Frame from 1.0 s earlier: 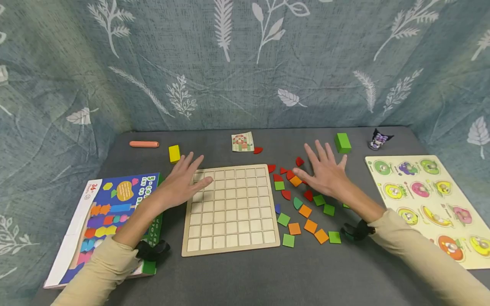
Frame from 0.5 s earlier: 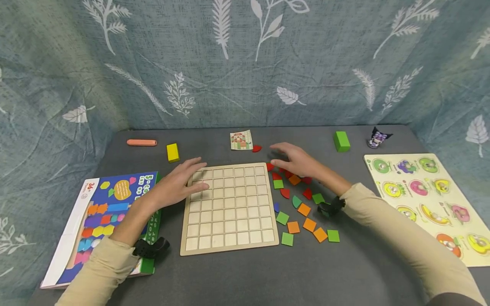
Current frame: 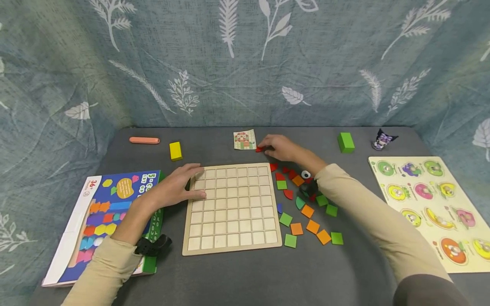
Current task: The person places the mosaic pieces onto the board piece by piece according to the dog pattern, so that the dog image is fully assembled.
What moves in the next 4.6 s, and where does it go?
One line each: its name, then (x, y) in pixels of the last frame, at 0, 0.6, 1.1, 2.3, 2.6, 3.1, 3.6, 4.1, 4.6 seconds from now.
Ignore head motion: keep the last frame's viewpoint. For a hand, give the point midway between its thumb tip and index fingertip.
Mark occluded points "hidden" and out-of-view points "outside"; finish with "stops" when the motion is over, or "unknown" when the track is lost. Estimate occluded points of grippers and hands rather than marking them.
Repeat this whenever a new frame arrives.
red quarter-circle tile: (260, 150) (263, 152) (265, 148) (234, 164) (224, 168) (214, 173) stops
right hand: (252, 150) (256, 155) (256, 150) (225, 163) (215, 167) (204, 172) (206, 172) (208, 174) (268, 178)

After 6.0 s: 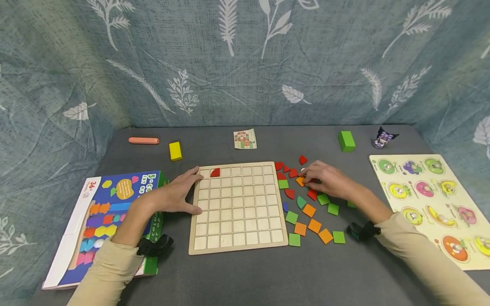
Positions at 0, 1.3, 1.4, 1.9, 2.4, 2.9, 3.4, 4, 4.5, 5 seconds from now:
orange square tile: (301, 181) (231, 173) (227, 173) stops
red quarter-circle tile: (303, 160) (303, 160) (303, 160) (303, 160) (303, 160) (303, 160) (303, 159) (303, 159) (284, 157) (242, 170)
right hand: (295, 185) (223, 176) (218, 175) (217, 176) (255, 162) (293, 156) (292, 159) (292, 159) (273, 160) (229, 173)

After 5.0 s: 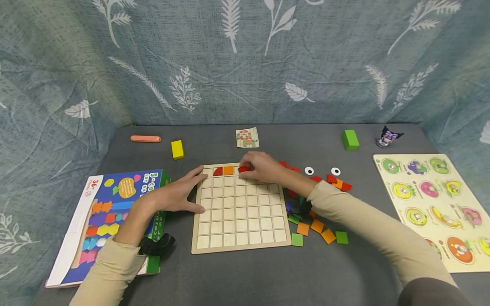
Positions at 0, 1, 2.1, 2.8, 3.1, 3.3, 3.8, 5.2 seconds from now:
red quarter-circle tile: (297, 170) (297, 170) (297, 170) (296, 172) (295, 173) (296, 174) (275, 173) (206, 184)
right hand: (231, 172) (230, 173) (292, 177) (284, 174) (282, 173) (285, 175) (265, 175) (201, 188)

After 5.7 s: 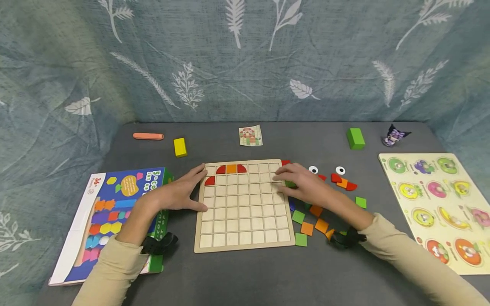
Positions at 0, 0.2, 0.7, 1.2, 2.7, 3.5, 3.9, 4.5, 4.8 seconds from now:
green square tile: (290, 184) (290, 184) (295, 182) (294, 182) (208, 191) stops
right hand: (264, 185) (281, 185) (288, 185) (289, 186) (202, 194) (285, 168) (284, 171) (286, 180) (287, 182)

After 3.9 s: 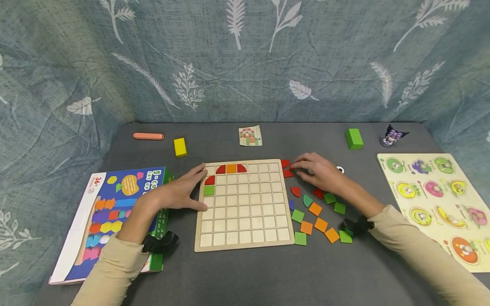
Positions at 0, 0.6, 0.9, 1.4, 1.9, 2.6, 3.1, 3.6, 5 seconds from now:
red quarter-circle tile: (288, 174) (290, 177) (290, 178) (291, 178) (292, 180) (296, 183) (295, 184) (257, 178) (210, 199)
right hand: (283, 171) (285, 180) (286, 181) (285, 183) (286, 183) (288, 183) (287, 188) (245, 180) (202, 200)

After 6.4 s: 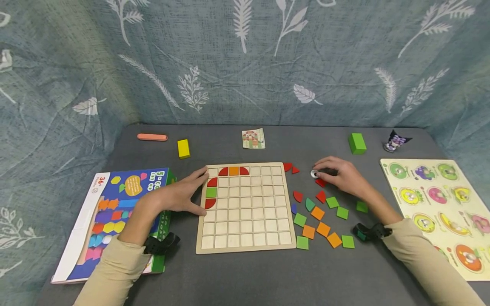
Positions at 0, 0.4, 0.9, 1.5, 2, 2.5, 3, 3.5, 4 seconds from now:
round white eye tile: (315, 173) (314, 173) (313, 174) (276, 175) (228, 182) (224, 181) stops
right hand: (304, 173) (304, 178) (301, 175) (266, 177) (219, 185) (214, 185) (213, 185) (246, 183) (330, 171)

